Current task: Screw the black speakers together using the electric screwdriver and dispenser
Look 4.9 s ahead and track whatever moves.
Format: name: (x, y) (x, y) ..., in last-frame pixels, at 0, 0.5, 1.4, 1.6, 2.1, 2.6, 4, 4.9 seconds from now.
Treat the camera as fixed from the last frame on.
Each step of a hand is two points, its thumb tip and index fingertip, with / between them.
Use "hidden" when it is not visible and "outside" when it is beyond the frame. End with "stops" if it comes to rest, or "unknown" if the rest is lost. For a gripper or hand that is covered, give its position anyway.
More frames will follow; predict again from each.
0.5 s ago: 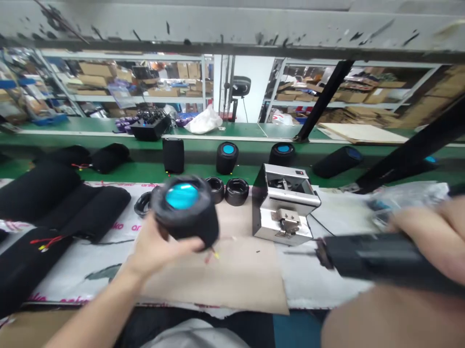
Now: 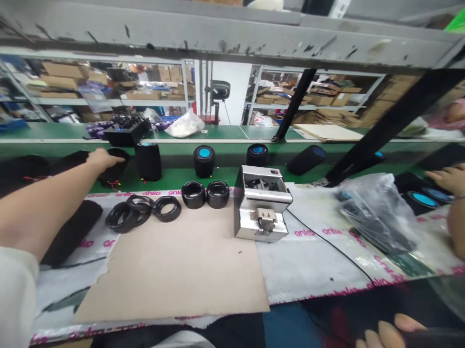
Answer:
black electric screwdriver: hidden (338, 290) (156, 199) (156, 201) (180, 220) (218, 257) (131, 268) (183, 238)
black speaker with blue end: (115, 166) (105, 171) (68, 190) stops
black speaker with blue end: (148, 160) (142, 188) (125, 261) (123, 263) (131, 257) (144, 273) (155, 286) (161, 269)
black plastic ring: hidden hidden hidden hidden (151, 224) (185, 252) hidden (156, 268)

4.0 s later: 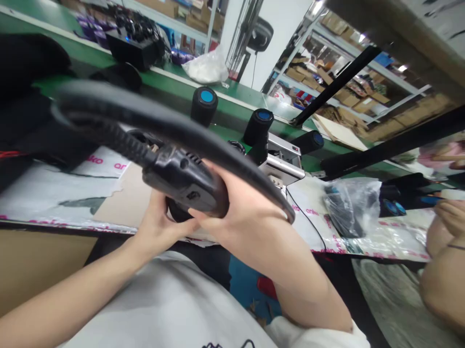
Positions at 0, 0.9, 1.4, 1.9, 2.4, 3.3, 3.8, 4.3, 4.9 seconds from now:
black electric screwdriver: (187, 182) (220, 175) (240, 173) (220, 176) (219, 178) (233, 184) (307, 177) (391, 168) (374, 151)
black speaker with blue end: (180, 209) (189, 197) (192, 197) (190, 198) (191, 199) (191, 197) (188, 190) (230, 197) (229, 197)
black plastic ring: hidden (190, 193) (199, 191) (191, 194) (192, 196) (192, 194) (189, 180) (238, 195) (237, 195)
left hand: (205, 213)/(187, 174) (210, 217)/(177, 160) (210, 219)/(178, 161) (210, 222)/(181, 161) (209, 224)/(182, 165) (201, 216)/(192, 169) (195, 193)/(191, 157) (243, 215)/(243, 172) (238, 212)/(244, 174)
right hand: (200, 212)/(195, 181) (205, 219)/(198, 162) (211, 218)/(215, 158) (200, 217)/(202, 165) (202, 216)/(201, 168) (209, 214)/(214, 172) unknown

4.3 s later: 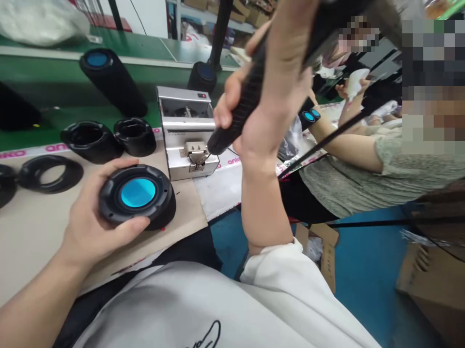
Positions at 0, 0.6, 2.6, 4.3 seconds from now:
black electric screwdriver: (265, 72) (229, 51) hidden (295, 39)
right hand: (273, 22)/(235, 55) (181, 38)/(197, 97) unknown

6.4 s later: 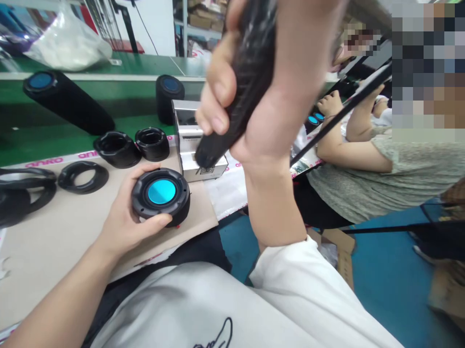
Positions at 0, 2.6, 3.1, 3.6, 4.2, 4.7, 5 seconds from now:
black electric screwdriver: (243, 77) hidden hidden (298, 180) (55, 173) (92, 156) (165, 167)
black speaker with blue end: (162, 197) outside outside outside stops
black speaker with blue end: outside outside outside outside outside (39, 231) (102, 217)
black plastic ring: hidden hidden hidden hidden hidden (35, 176) (121, 182)
left hand: (176, 212)/(160, 167) outside outside (6, 86)/outside (56, 252)/outside (90, 237)/(6, 204) (133, 230)/(72, 188)

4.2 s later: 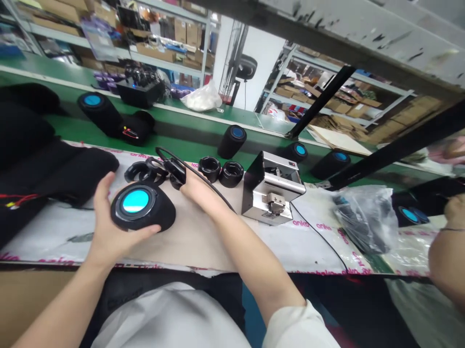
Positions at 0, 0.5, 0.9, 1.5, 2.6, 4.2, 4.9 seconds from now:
black electric screwdriver: (175, 170) (228, 180) (267, 206) (260, 218) (265, 223) (256, 239) (263, 220)
black speaker with blue end: (143, 208) (169, 207) (196, 215) (199, 218) (213, 222) hidden (220, 228)
black plastic ring: hidden (197, 179) (231, 201) (217, 209) (215, 220) (225, 223) (226, 224)
left hand: (162, 224)/(114, 171) (183, 225)/(163, 183) (208, 237)/(194, 189) (211, 241)/(196, 188) (230, 249)/(207, 194) unknown
right hand: (174, 183)/(179, 173) (208, 202)/(211, 183) (240, 224)/(244, 207) (229, 231)/(234, 214) (224, 255)/(243, 204) (215, 258)/(246, 221) (234, 250)/(244, 201)

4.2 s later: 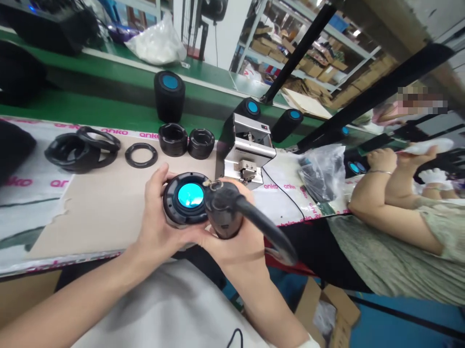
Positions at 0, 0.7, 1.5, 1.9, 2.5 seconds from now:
black electric screwdriver: (224, 210) (230, 188) (212, 185) (219, 181) (352, 142)
black speaker with blue end: hidden (187, 203) (187, 204) (188, 199) (202, 190)
black plastic ring: (188, 198) (189, 198) (188, 201) (188, 197) (200, 187)
right hand: (179, 236)/(212, 192) (197, 226)/(208, 170) (200, 224)/(196, 171) (198, 220)/(200, 167) (398, 110)/(331, 129)

